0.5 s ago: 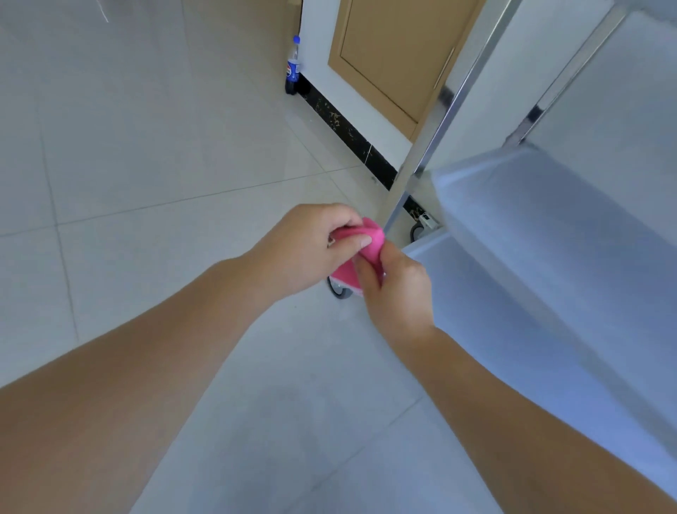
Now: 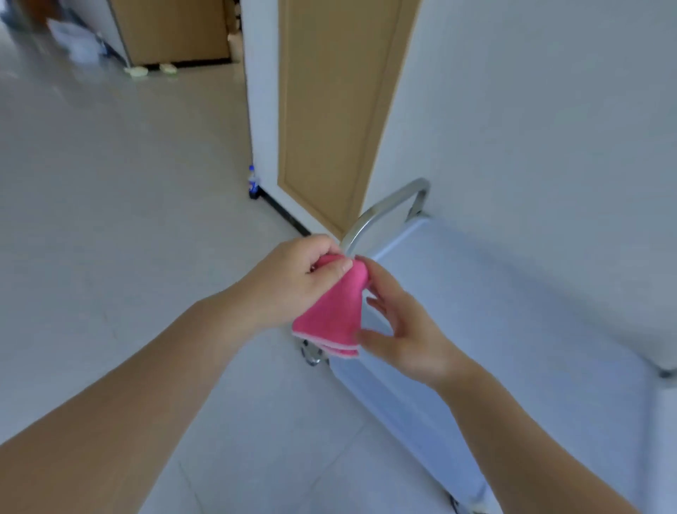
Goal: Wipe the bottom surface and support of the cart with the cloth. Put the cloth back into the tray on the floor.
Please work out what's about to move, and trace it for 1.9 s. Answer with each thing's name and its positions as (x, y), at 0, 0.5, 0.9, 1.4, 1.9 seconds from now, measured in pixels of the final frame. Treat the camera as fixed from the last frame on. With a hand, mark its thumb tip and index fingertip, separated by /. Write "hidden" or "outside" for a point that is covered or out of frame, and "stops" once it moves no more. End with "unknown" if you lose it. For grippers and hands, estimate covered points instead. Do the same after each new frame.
pink cloth: (334, 307) outside hidden outside outside
left hand: (348, 260)/(345, 272) outside unknown
right hand: (351, 337)/(351, 260) outside unknown

